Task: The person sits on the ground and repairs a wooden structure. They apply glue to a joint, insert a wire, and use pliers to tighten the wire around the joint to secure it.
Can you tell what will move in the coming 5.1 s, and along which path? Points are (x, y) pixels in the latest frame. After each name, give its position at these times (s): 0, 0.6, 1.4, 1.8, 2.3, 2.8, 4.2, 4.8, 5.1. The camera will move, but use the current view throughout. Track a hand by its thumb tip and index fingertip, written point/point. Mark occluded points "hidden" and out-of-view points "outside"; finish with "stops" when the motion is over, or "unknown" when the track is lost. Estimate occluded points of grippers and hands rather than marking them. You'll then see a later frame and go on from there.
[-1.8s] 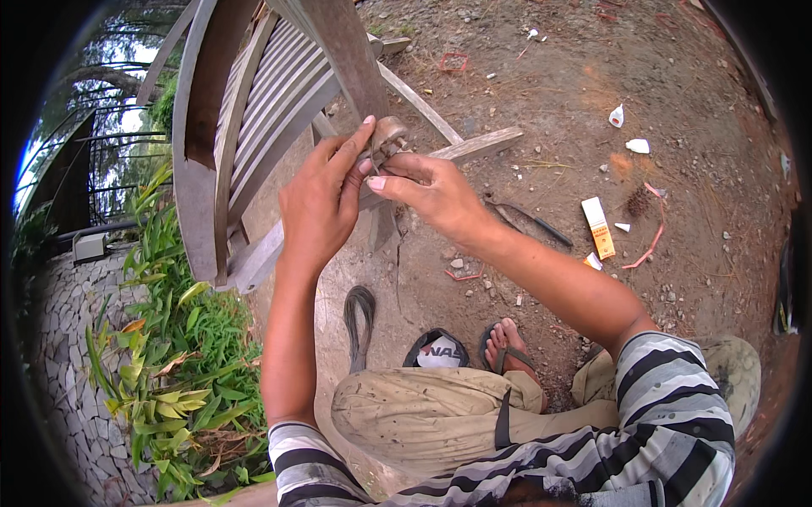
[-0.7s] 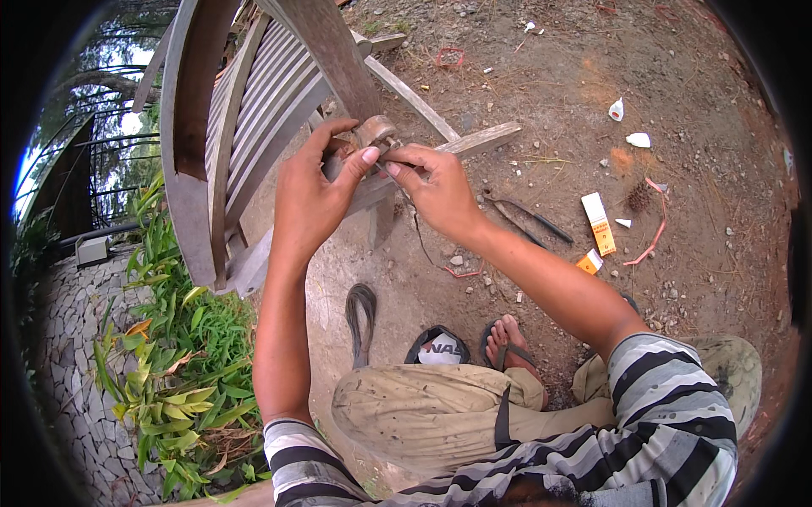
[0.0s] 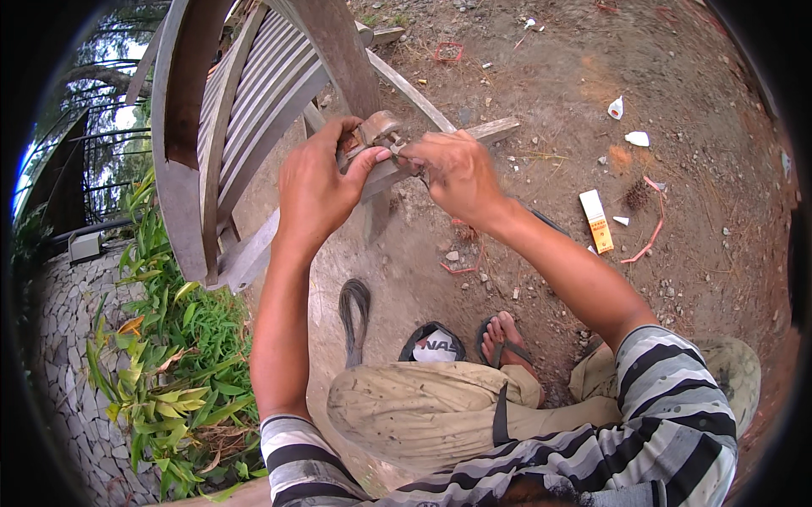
long metal pliers with black grips: (543, 219) (543, 219) (543, 219) (513, 219) (511, 201) (446, 227) (428, 229) (420, 219) (420, 226)
thin metal tie wire: (398, 155) (397, 158) (410, 169) (410, 169) (410, 169) (410, 169) (398, 159) stops
right hand: (429, 163)/(410, 159) (403, 172)/(392, 166) (521, 168)/(535, 167) (535, 240)/(543, 200) (501, 210)/(506, 206) (461, 275)/(415, 226) (464, 246)/(418, 234) (430, 250)/(416, 226) (429, 253)/(408, 246)

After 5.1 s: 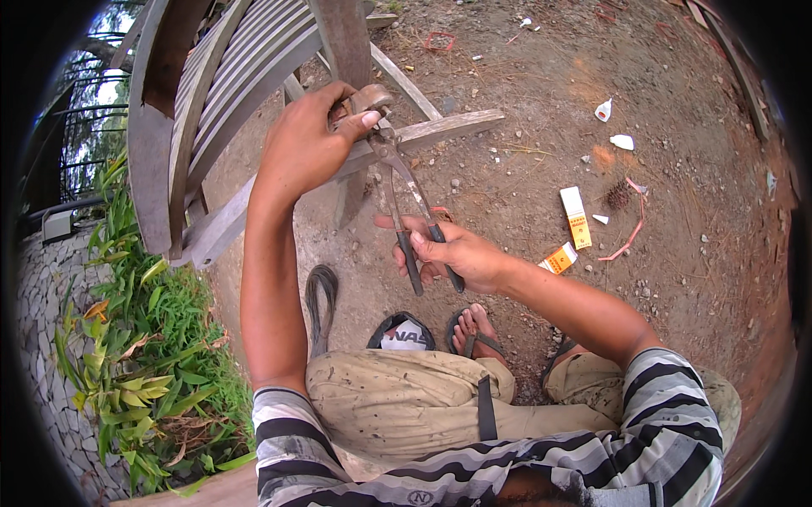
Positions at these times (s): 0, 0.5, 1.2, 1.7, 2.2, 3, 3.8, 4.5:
long metal pliers with black grips: (407, 198) (401, 171) (401, 147) (406, 167) (421, 169) (424, 165) (415, 181) (411, 178)
thin metal tie wire: (382, 131) (381, 124) (400, 121) (398, 122) (390, 133) (394, 139) (384, 143) (382, 145)
left hand: (374, 117)/(352, 100) (372, 110)/(345, 93) (449, 144)/(439, 161) (450, 154)/(436, 170) (388, 173)/(418, 126) (381, 147)/(395, 141) (378, 151)/(373, 170) (380, 153)/(370, 170)
right hand: (408, 235)/(384, 228) (402, 199)/(416, 189) (405, 207)/(432, 166) (457, 220)/(438, 198) (428, 205)/(432, 195) (440, 207)/(430, 165) (428, 233)/(409, 196) (431, 227)/(408, 176)

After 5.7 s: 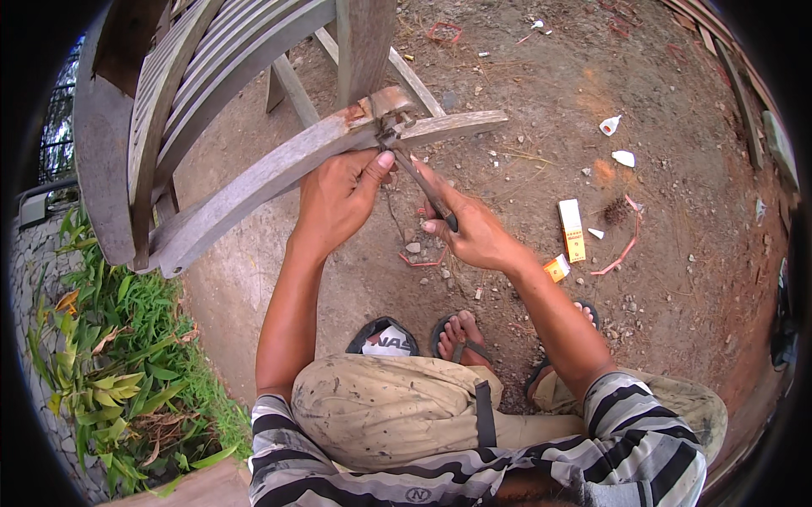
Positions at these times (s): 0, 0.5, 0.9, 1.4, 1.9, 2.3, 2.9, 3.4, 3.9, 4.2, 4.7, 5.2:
long metal pliers with black grips: (421, 181) (409, 188) (421, 192) (437, 177) (430, 186) (417, 183) (411, 182) (392, 142) (407, 195) (406, 191) (396, 150) (414, 190)
thin metal tie wire: (386, 152) (382, 149) (384, 141) (386, 145) (382, 145) (379, 144) (382, 149) (386, 126) (386, 123) (379, 124) (381, 121) (380, 115)
left hand: (390, 154)/(380, 171) (388, 153)/(380, 171) (389, 147)/(379, 158) (377, 148)/(378, 154) (376, 152)/(381, 168) (379, 154)/(379, 174) (387, 155)/(385, 163) (428, 124)/(419, 149) (433, 148)/(409, 171) (422, 140)/(416, 160) (435, 132)/(429, 158) (435, 154)/(431, 164)
right hand: (426, 233)/(415, 162) (408, 238)/(408, 170) (426, 254)/(408, 181) (464, 233)/(420, 174) (448, 245)/(415, 175) (427, 244)/(406, 182) (411, 220)/(412, 161) (405, 204)/(428, 158) (402, 239)/(396, 205) (398, 228)/(402, 207) (400, 199)/(423, 169) (417, 237)/(408, 212)

